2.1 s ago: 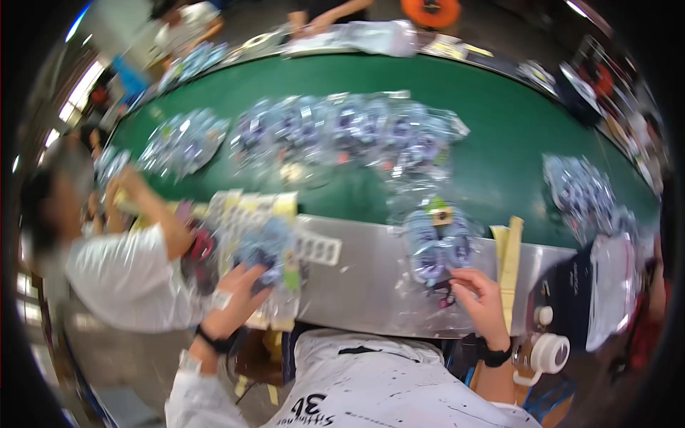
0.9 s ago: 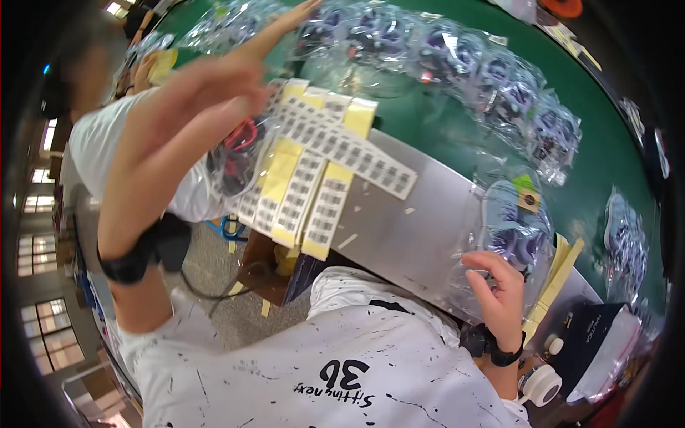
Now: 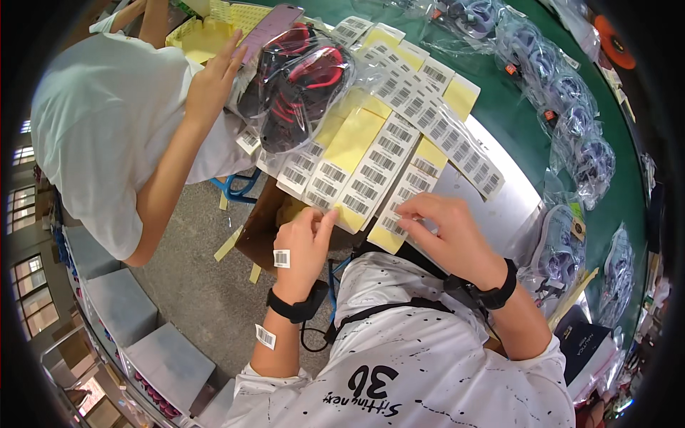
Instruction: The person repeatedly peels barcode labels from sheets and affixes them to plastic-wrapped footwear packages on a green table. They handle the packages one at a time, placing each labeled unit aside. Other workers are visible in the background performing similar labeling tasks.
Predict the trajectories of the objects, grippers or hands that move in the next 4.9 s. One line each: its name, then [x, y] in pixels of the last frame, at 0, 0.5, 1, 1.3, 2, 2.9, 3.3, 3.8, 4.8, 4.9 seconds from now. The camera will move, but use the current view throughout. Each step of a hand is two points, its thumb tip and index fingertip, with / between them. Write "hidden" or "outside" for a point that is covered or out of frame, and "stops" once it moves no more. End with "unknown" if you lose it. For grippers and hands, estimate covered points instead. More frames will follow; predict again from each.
bagged blue shoes with green tag: [559, 251] [559, 251] [559, 251] [559, 251] [559, 251] [559, 251] [559, 251] [559, 251] [614, 221] [618, 216]
left hand: [332, 211]/[326, 225] [340, 216]/[329, 213] [358, 207]/[385, 178] [363, 202]/[387, 176] [361, 213]/[388, 152] [469, 209]/[486, 178] [474, 204]/[489, 176] [484, 206]/[491, 191] [489, 263]/[507, 246] [480, 260]/[498, 242]
right hand: [407, 222]/[405, 214] [413, 221]/[411, 216] [389, 205]/[388, 190] [385, 205]/[389, 200] [383, 230]/[378, 222] [590, 162]/[597, 163] [610, 162]/[608, 165] [602, 166]/[609, 165] [596, 254]/[607, 239] [610, 239]/[618, 227]

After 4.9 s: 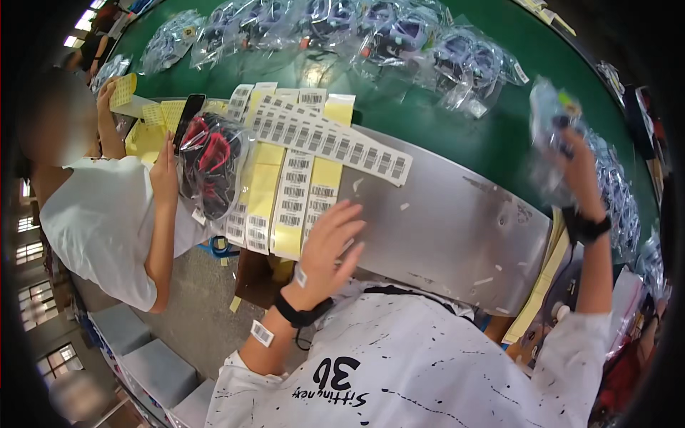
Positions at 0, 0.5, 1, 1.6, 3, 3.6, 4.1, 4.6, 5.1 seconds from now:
bagged blue shoes with green tag: [554, 128] [525, 105] [525, 105] [525, 105] [525, 105] [469, 70] [466, 70] [446, 59] [446, 59]
barcode label: hidden [311, 248] [314, 243] [315, 244] hidden [523, 46] [534, 45] [516, 47] [502, 52]
left hand: [355, 242]/[360, 221] [312, 227]/[323, 184] [311, 253]/[326, 218] [314, 250]/[325, 215] [385, 236]/[385, 201] [386, 238]/[383, 203] [395, 243]/[387, 207] [399, 245]/[396, 208] [409, 255]/[406, 215]
right hand: [552, 158]/[558, 139] [368, 209]/[368, 204] [333, 248]/[333, 241] [334, 249]/[336, 249] [489, 72]/[511, 45] [500, 58]/[520, 53] [517, 64]/[532, 56] [523, 50]/[523, 52] [512, 55]/[514, 44]

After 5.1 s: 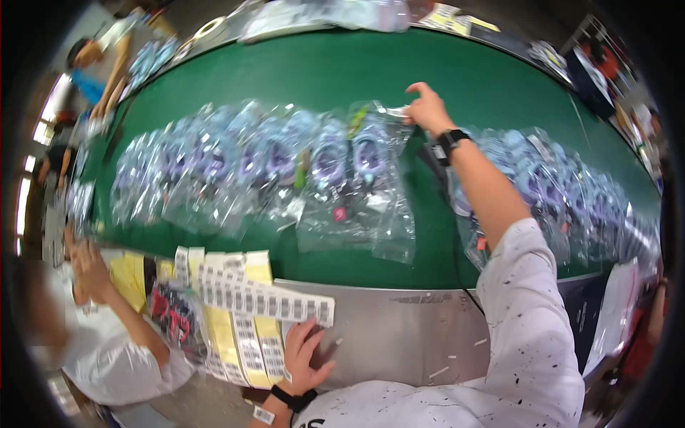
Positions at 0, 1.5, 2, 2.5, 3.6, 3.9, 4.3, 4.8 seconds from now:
long barcode label strip: [268, 303] [292, 347] [417, 309] [418, 337] [420, 322] [393, 325] [400, 333] [401, 337]
bagged blue shoes: [476, 177] [476, 177] [476, 177] [476, 177] [476, 177] [476, 177] [445, 184] [433, 193]
barcode label: [396, 112] [368, 97] stops
barcode label: hidden hidden [451, 281] [444, 314] [383, 361] hidden hidden hidden
left hand: [335, 361]/[322, 332] [250, 339]/[265, 337] [425, 308]/[430, 282] [431, 308]/[436, 287] [416, 320]/[411, 294] [388, 298]/[381, 275] [393, 309]/[387, 288] [395, 313]/[388, 290]
right hand: [408, 108]/[409, 92] [306, 364]/[316, 363] [446, 305]/[439, 306] [440, 318]/[441, 319] [432, 316]/[434, 317] [492, 258]/[494, 244] [499, 174]/[516, 145] [468, 162]/[489, 139]

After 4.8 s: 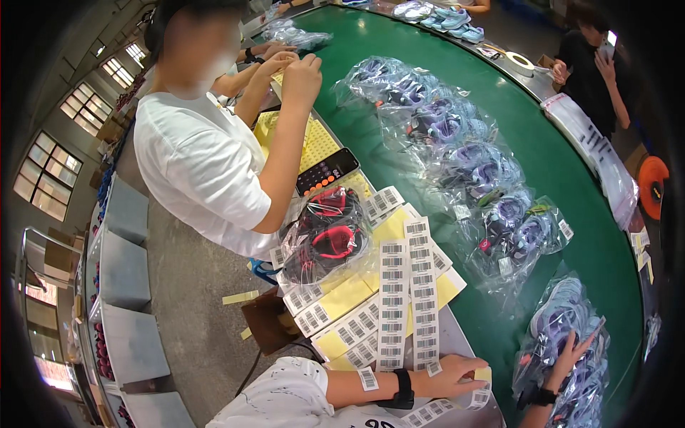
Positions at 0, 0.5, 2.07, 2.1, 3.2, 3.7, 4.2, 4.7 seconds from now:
long barcode label strip: [458, 401] [445, 396] [446, 396] [447, 397] [507, 402] outside [480, 426] [478, 403]
bagged blue shoes: [559, 334] [557, 281] stops
bagged blue shoes with round tag: [577, 372] [577, 372] [577, 372] [577, 340] [549, 319] stops
barcode label: hidden [602, 303] [568, 253] [568, 253] hidden hidden hidden hidden
left hand: [480, 384]/[486, 365] [461, 374]/[471, 357] [459, 372]/[468, 357] [461, 371]/[470, 357] [515, 382]/[527, 371] outside/[509, 417] [485, 409]/[495, 399] [481, 393]/[499, 370]
right hand: [575, 333]/[592, 331] [565, 316]/[588, 310] [591, 293]/[602, 278] [594, 312]/[605, 299] [506, 410]/[520, 391] outside [499, 425]/[507, 425] [526, 412]/[528, 413]

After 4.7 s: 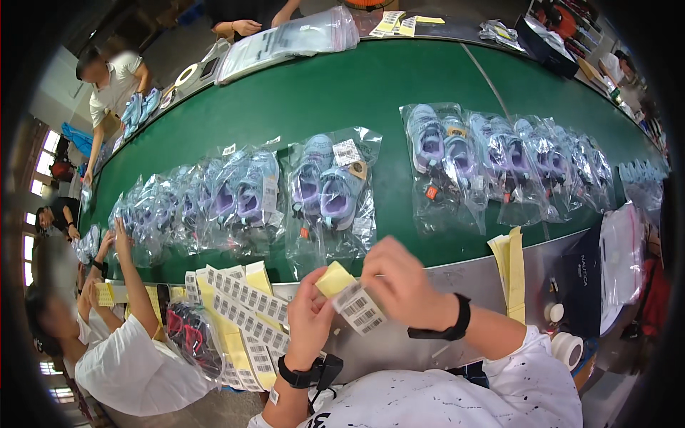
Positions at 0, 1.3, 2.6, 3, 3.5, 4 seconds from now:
bagged blue shoes with round tag: [442, 148] [428, 149] [359, 178] [359, 178] [350, 176] [296, 155]
barcode label: hidden hidden [385, 273] [413, 119] [425, 107] [391, 133]
left hand: [339, 297]/[327, 270] [341, 291]/[337, 274] [342, 303]/[325, 276] [342, 312]/[327, 288] [354, 307]/[340, 282] [356, 305]/[342, 281]
right hand: [371, 267]/[375, 264] [434, 153]/[435, 132] [410, 252]/[412, 249] [415, 128]/[420, 125] [409, 142]/[426, 117] [397, 132]/[400, 131]

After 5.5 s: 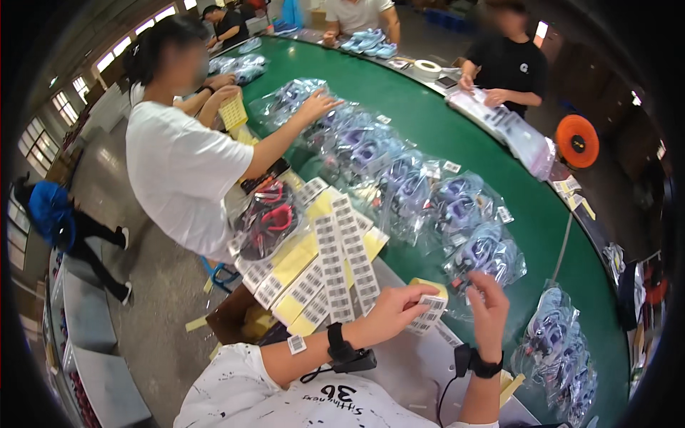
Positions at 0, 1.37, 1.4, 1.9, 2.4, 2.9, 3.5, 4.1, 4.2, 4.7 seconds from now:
long barcode label strip: [428, 306] [425, 306] [428, 307] [427, 315] [430, 323] [442, 327] [457, 339] [470, 345] [447, 346] [444, 349]
bagged blue shoes: [551, 323] [551, 323] [551, 323] [551, 323] [551, 323] [535, 294] [532, 289] [532, 289] [532, 289] [492, 271]
barcode label: hidden [525, 270] [531, 269] [510, 255] [518, 257] hidden hidden hidden hidden hidden
barcode label: hidden hidden hidden hidden hidden hidden hidden [491, 351] [516, 331] [559, 282]
left hand: [426, 309]/[436, 292] [420, 307]/[427, 286] [421, 309]/[428, 287] [418, 319]/[425, 298] [417, 325]/[427, 299] [437, 324]/[445, 307] [445, 335]/[453, 324] [451, 345]/[459, 318] [449, 341]/[457, 311] [444, 344]/[449, 315]
right hand: [469, 294]/[474, 278] [514, 283]/[512, 285] [523, 277]/[521, 279] [510, 256]/[510, 260] [547, 267]/[549, 268] [518, 293]/[533, 284] [470, 346]/[472, 343] [488, 356]/[490, 357] [527, 335]/[536, 333] [545, 284]/[556, 283]

